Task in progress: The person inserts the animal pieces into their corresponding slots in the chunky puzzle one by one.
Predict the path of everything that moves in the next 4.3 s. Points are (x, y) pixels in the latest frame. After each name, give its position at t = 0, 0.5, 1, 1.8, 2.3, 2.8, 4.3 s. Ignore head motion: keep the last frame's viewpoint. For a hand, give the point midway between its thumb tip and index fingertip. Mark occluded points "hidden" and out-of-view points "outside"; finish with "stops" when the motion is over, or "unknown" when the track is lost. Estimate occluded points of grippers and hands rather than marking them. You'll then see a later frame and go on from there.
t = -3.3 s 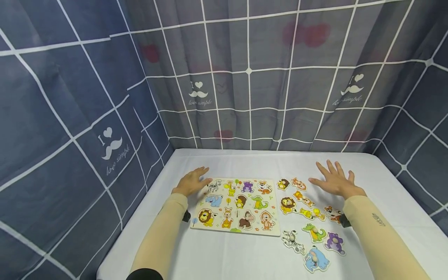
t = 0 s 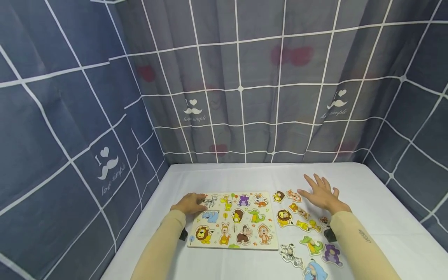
right hand: (302, 184) (297, 184) (289, 189) (286, 187) (283, 192) (280, 197) (280, 198)

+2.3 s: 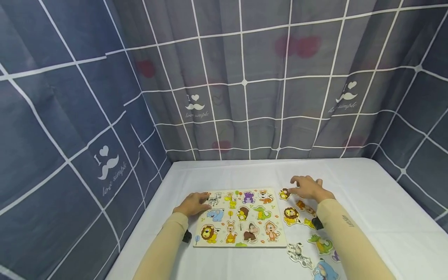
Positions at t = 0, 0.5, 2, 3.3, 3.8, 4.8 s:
right hand: (290, 189) (286, 194) (286, 195) (281, 199) stops

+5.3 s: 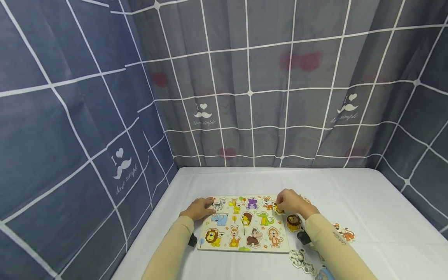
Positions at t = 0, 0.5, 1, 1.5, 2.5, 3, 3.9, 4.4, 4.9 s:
brown and yellow hedgehog puzzle piece: (279, 208) (277, 209) (274, 210) (271, 210) (262, 212) (256, 213) (247, 216) stops
right hand: (279, 210) (277, 210) (273, 211) (270, 212) (262, 213) (256, 214) (247, 217) (245, 219) (244, 220)

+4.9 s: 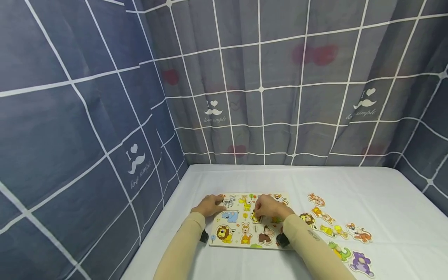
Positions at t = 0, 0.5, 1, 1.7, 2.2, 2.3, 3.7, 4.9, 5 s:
right hand: (255, 218) (256, 218) (256, 217) (257, 217) (257, 217) (257, 218) (311, 195) (318, 200) (318, 200)

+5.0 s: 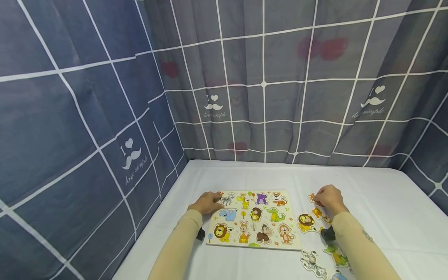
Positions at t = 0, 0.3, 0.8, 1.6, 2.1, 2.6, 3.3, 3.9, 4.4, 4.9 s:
orange monkey puzzle piece: (316, 199) (315, 198) (317, 197) (314, 200) (312, 201) (310, 205) (309, 206) (305, 211) (303, 213) (297, 214)
right hand: (318, 201) (318, 201) (321, 199) (318, 201) (315, 202) (312, 205) (311, 206) (305, 209) (302, 210) (296, 211)

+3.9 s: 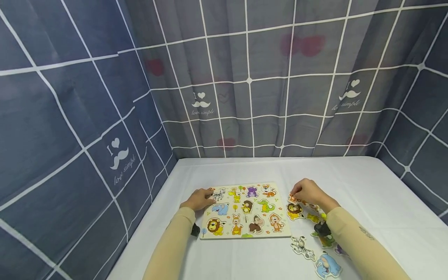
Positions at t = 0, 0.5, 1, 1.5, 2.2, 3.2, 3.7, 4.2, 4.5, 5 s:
orange monkey puzzle piece: (294, 200) (292, 201) (286, 203) (283, 207) (280, 211) (277, 219) (277, 222) stops
right hand: (293, 198) (291, 199) (285, 201) (279, 205) (277, 209) (276, 219) (274, 222) (273, 224) stops

